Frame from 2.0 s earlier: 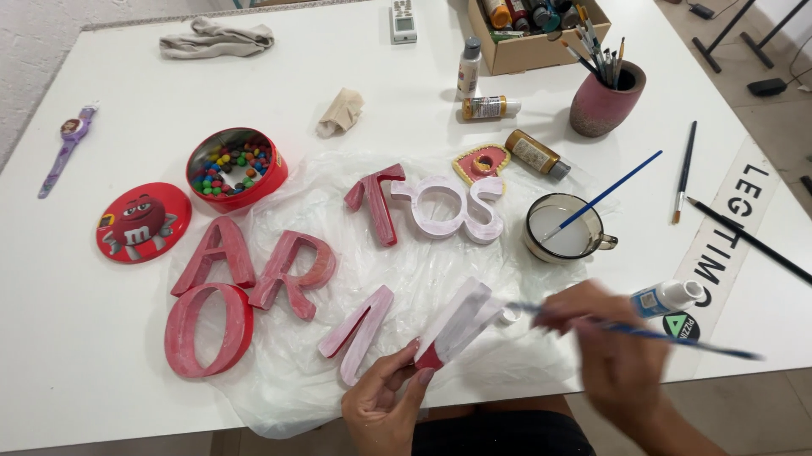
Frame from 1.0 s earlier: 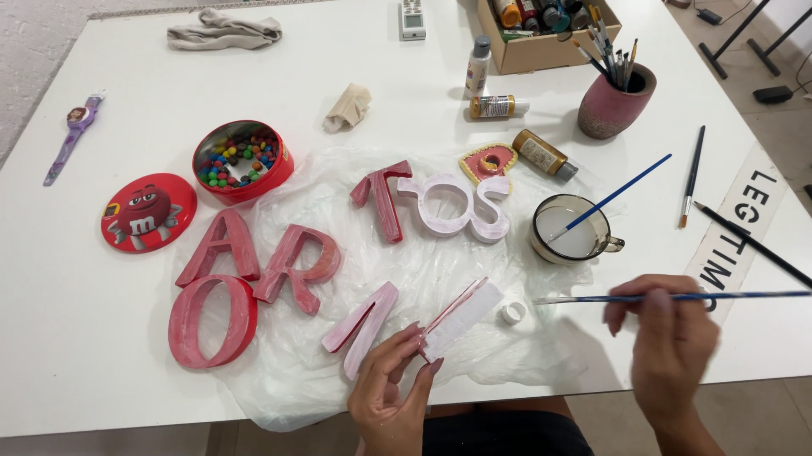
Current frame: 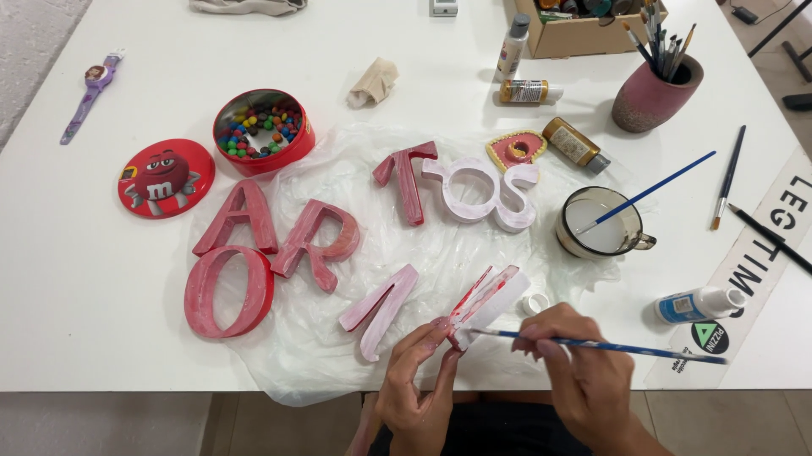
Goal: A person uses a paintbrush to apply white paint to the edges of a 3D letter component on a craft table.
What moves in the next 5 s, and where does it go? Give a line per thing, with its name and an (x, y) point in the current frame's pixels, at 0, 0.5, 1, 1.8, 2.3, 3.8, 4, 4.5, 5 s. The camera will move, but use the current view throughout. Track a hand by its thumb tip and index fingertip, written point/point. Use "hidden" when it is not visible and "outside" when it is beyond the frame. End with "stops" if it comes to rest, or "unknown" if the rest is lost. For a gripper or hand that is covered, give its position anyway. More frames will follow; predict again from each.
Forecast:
blue paintbrush with white paint stains: (596, 346) (599, 357) (589, 384) (610, 379) (633, 365) (747, 401) (747, 383) (607, 289) (637, 275)
left hand: (453, 347)/(433, 351) (454, 347)/(435, 354) (455, 346)/(434, 353) (455, 348)/(435, 354) (459, 349)/(437, 357) (452, 336)/(409, 341) (462, 329)/(421, 337) (540, 369)/(525, 366) (451, 338)/(441, 333)
right hand: (549, 339)/(534, 334) (541, 349)/(523, 347) (533, 363)/(519, 357) (546, 368)/(533, 359) (566, 346)/(556, 341) (700, 366)/(683, 357) (682, 348)/(674, 338) (580, 296)/(581, 293) (602, 289)/(601, 288)

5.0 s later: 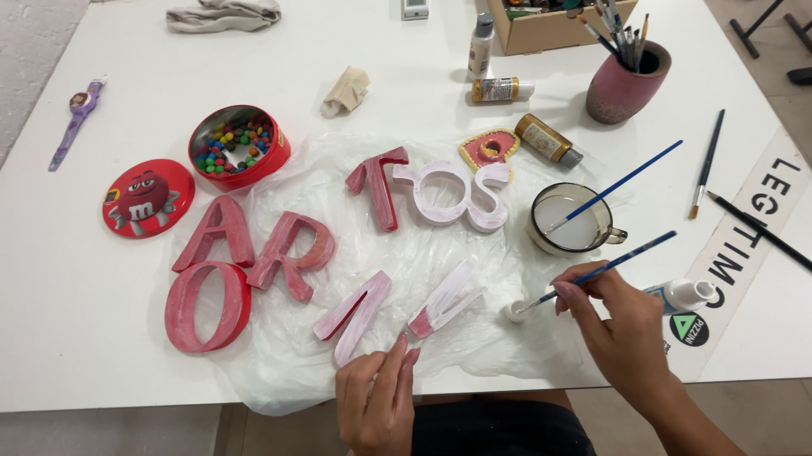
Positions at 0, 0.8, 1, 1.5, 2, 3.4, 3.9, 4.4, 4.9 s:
blue paintbrush with white paint stains: (596, 271) (555, 301) (523, 298) (513, 289) (498, 295) (484, 266) (500, 245) (486, 265) (522, 240)
left hand: (414, 344)/(401, 340) (409, 347)/(405, 343) (394, 357)/(391, 368) (401, 355)/(386, 356) (398, 354)/(388, 356) (394, 351)/(387, 357) stops
right hand: (563, 287)/(563, 285) (522, 308)/(509, 307) (492, 310)/(483, 314) (480, 303)/(474, 306) (468, 307)/(466, 310) (457, 282)/(455, 297) (464, 265)/(459, 277) (460, 278)/(456, 284) (483, 259)/(479, 263)

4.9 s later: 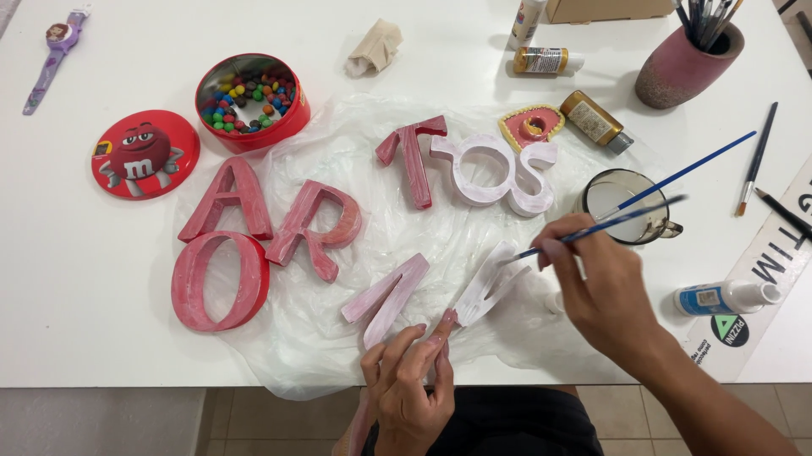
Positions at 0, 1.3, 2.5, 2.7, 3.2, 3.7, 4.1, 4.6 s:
blue paintbrush with white paint stains: (594, 229) (548, 285) (552, 250) (560, 249) (544, 274) (618, 269) (630, 275) (649, 258)
right hand: (547, 247)/(538, 251) (520, 296)/(508, 301) (525, 264)/(513, 274) (531, 264)/(519, 274) (520, 285)/(509, 292) (564, 281)/(552, 285) (574, 284)/(559, 284) (598, 264)/(582, 268)

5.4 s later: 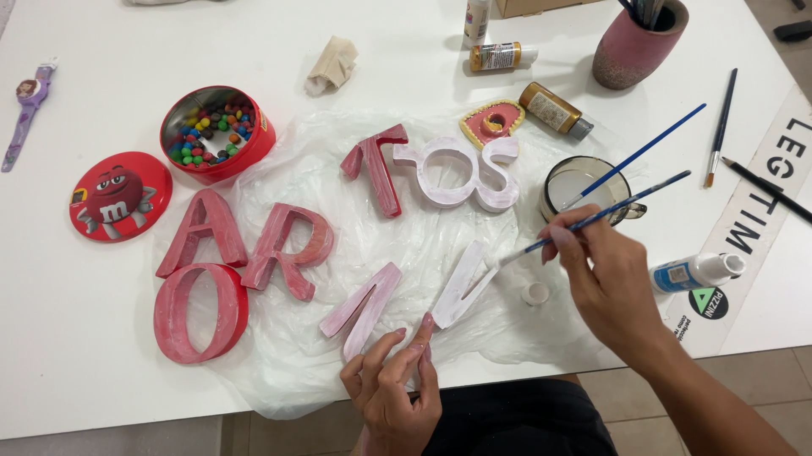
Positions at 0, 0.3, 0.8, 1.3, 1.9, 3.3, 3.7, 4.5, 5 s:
blue paintbrush with white paint stains: (591, 218) (532, 246) (537, 220) (570, 189) (526, 232) (497, 247) (501, 252) (509, 258) (682, 264)
left hand: (412, 343)/(419, 353) (414, 341)/(418, 353) (414, 342)/(417, 353) (414, 343)/(418, 355) (415, 343)/(419, 354) (402, 363)/(409, 377) (400, 361)/(408, 376) (401, 362)/(408, 377) (363, 360)/(302, 357)
right hand: (559, 229)/(549, 237) (508, 261)/(496, 272) (508, 239)/(501, 250) (526, 208)/(521, 220) (496, 252)/(490, 258) (476, 264)/(467, 276) (478, 272)/(470, 283) (487, 275)/(479, 284) (705, 259)/(674, 264)

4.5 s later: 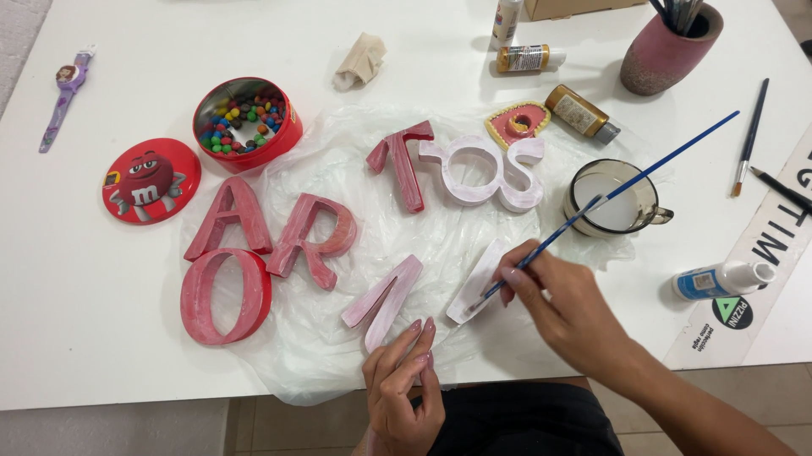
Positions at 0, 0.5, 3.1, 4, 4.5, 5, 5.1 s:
blue paintbrush with white paint stains: (533, 255) (708, 268) (791, 301) (780, 230) outside (776, 285) (763, 296)
left hand: (421, 352)/(428, 367) (383, 348)/(326, 341) (387, 348)/(338, 307) unknown
right hand: (511, 270)/(501, 280) (733, 264)/(699, 269) (752, 284)/(715, 272) (725, 210)/(703, 212) (757, 233)/(735, 226) (746, 274)/(743, 265) (746, 284)/(742, 284)

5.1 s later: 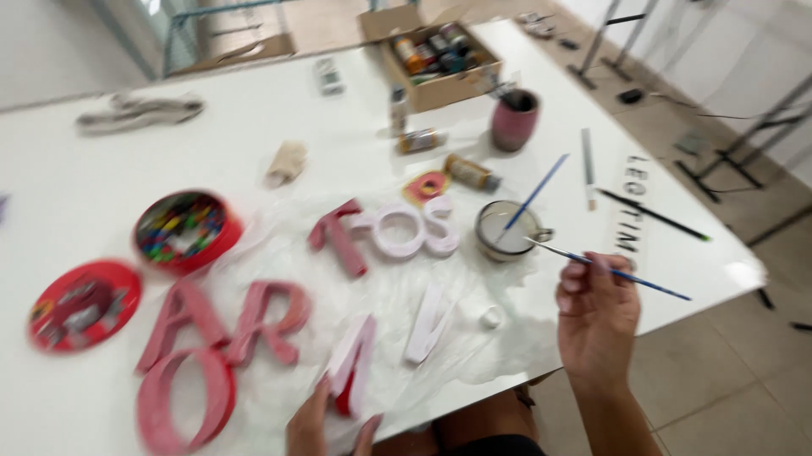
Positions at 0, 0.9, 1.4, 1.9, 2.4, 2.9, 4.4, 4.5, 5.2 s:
blue paintbrush with white paint stains: (606, 267) (409, 304) (405, 308) (392, 302) (387, 293) (403, 298) (419, 260) (402, 288) (392, 333)
left hand: (376, 414)/(324, 380) (345, 412)/(322, 402) (344, 410)/(320, 397) (345, 408)/(321, 397) (344, 407)/(320, 398) (346, 407)/(321, 397) stops
right hand: (595, 263)/(592, 263) (391, 327)/(384, 340) (385, 333)/(380, 343) (374, 325)/(372, 339) (370, 317)/(367, 330) (382, 324)/(379, 337) (394, 293)/(394, 300) (382, 310)/(381, 311) (364, 347)/(361, 351)

